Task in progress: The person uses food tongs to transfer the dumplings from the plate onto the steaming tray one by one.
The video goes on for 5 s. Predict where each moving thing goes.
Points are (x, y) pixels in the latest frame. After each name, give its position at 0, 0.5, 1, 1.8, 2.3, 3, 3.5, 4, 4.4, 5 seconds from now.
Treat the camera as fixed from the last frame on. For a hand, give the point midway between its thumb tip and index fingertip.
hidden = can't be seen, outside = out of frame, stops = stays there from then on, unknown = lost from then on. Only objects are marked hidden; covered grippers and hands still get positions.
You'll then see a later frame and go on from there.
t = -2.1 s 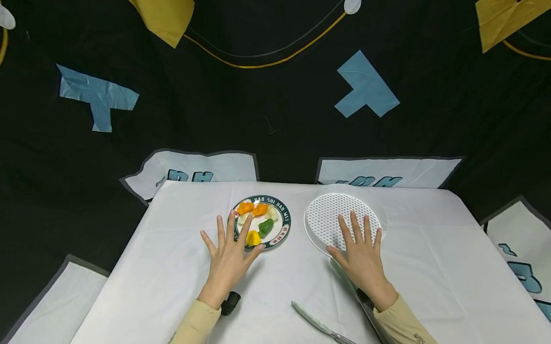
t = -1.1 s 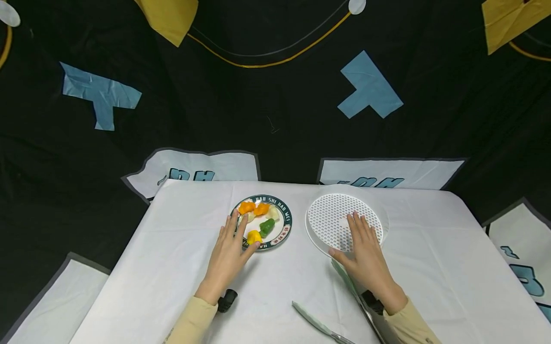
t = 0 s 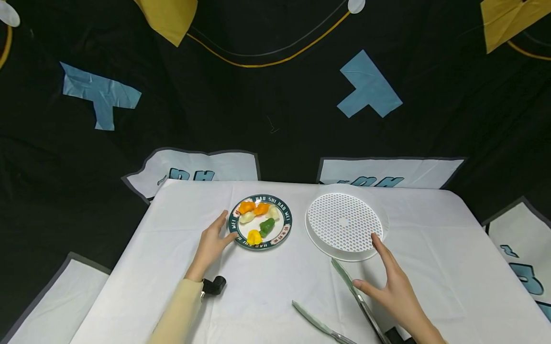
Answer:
metal tongs with green tips: (349, 318) (349, 318) (349, 318) (349, 318) (349, 318) (349, 318) (349, 319) (342, 304) (323, 283) (292, 259)
right hand: (355, 255) (363, 271) (364, 296) (363, 317) (359, 319) (351, 320) (352, 322) (344, 309) (328, 287) (299, 263)

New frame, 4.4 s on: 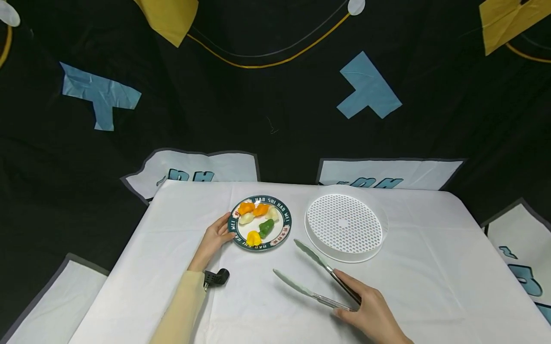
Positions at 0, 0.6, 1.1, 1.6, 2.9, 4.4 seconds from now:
metal tongs with green tips: (323, 284) (292, 261) (284, 253) (281, 251) (284, 239) (344, 216)
yellow dumpling: (254, 238) (254, 238) (254, 238) (254, 238) (263, 229) (324, 203)
right hand: (328, 288) (299, 264) (288, 255) (284, 252) (293, 243) (351, 224)

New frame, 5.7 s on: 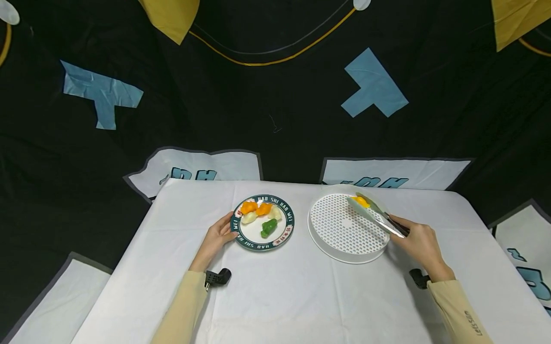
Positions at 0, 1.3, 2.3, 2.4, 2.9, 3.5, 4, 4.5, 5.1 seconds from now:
metal tongs with green tips: (379, 217) (355, 215) (309, 231) (305, 232) (295, 236) (291, 237) (289, 238) (290, 236) (295, 232)
right hand: (385, 224) (364, 224) (317, 234) (312, 235) (303, 239) (297, 240) (295, 243) (297, 242) (303, 237)

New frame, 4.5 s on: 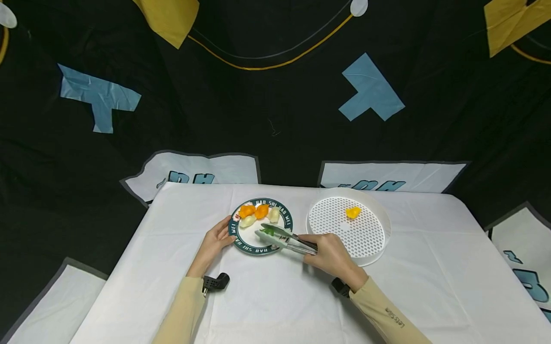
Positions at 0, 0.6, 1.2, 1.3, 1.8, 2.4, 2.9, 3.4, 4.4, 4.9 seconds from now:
metal tongs with green tips: (288, 240) (293, 235) (311, 227) (318, 225) (346, 218) (355, 216) (358, 215) (355, 215) (314, 224) (299, 223)
green dumpling: (268, 231) (272, 224) (288, 214) (295, 212) (327, 202) (337, 202) (330, 212) stops
right hand: (295, 245) (302, 241) (320, 234) (326, 233) (353, 226) (362, 224) (364, 224) (361, 225) (321, 228) (308, 227)

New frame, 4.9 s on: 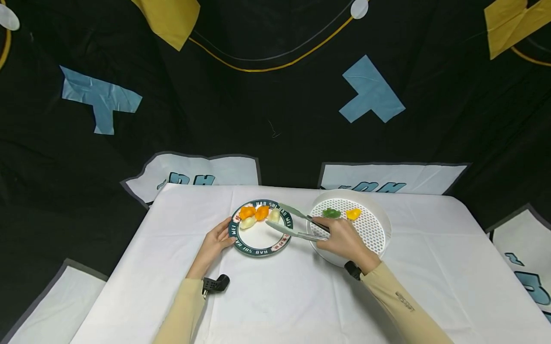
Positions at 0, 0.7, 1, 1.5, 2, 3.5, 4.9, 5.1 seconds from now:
metal tongs with green tips: (300, 225) (295, 223) (293, 223) (290, 224) (294, 222) (371, 229) (379, 231) (369, 229)
white dumpling: (274, 216) (274, 216) (274, 216) (275, 220) (276, 216) (348, 213) (366, 230) (366, 230)
right hand: (308, 229) (302, 226) (300, 226) (297, 228) (302, 226) (377, 237) (384, 238) (375, 237)

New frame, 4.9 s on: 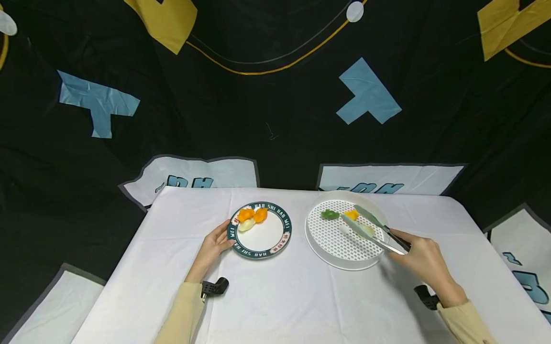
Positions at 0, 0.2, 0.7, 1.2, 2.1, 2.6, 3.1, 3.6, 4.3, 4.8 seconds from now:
metal tongs with green tips: (378, 232) (367, 230) (337, 229) (296, 232) (269, 236) (267, 235) (270, 236) (282, 231) (314, 227) (346, 231)
white dumpling: (246, 226) (246, 226) (246, 226) (246, 226) (246, 226) (246, 226) (247, 226) (254, 220) (283, 213) (315, 214)
right hand: (383, 239) (373, 238) (342, 234) (305, 236) (276, 239) (275, 239) (278, 239) (290, 236) (324, 234) (354, 237)

